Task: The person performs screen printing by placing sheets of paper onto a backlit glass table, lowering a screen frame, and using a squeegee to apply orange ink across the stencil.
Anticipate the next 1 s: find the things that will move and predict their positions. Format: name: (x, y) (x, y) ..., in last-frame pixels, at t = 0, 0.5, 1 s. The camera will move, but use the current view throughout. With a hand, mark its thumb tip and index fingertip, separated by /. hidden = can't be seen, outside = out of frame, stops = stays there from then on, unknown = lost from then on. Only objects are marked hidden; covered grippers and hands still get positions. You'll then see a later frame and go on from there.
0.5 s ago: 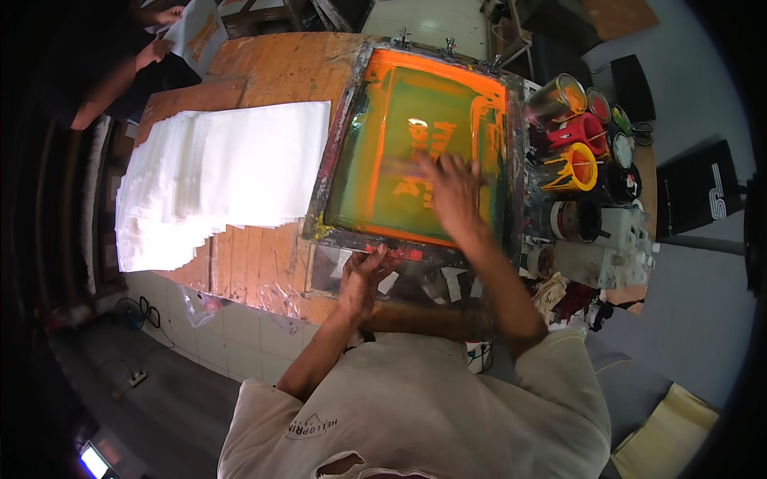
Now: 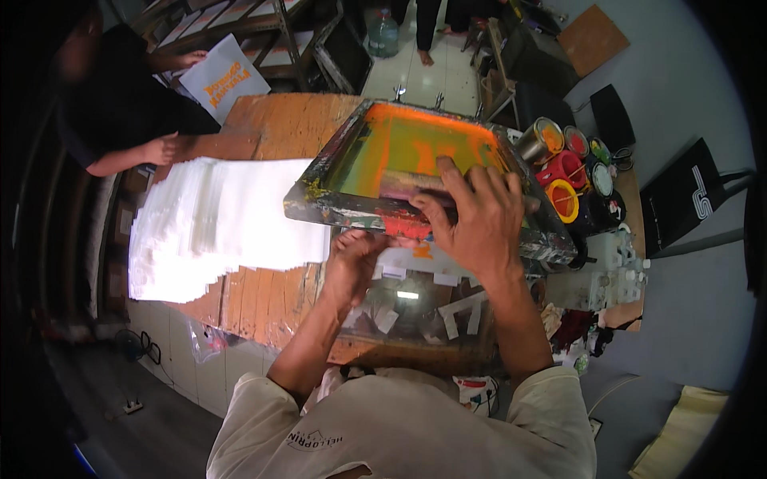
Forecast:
screen printing frame with orange ink: (425, 174) (445, 112) (433, 99)
wooden squeegee: (434, 192) (452, 88) (473, 56)
white sheet with orange print: (417, 255) (419, 220) (248, 165)
left hand: (376, 234)/(392, 232) (365, 215)/(354, 214) (249, 203)/(235, 198)
right hand: (420, 202)/(446, 164) (446, 86)/(466, 76) (462, 46)/(475, 48)

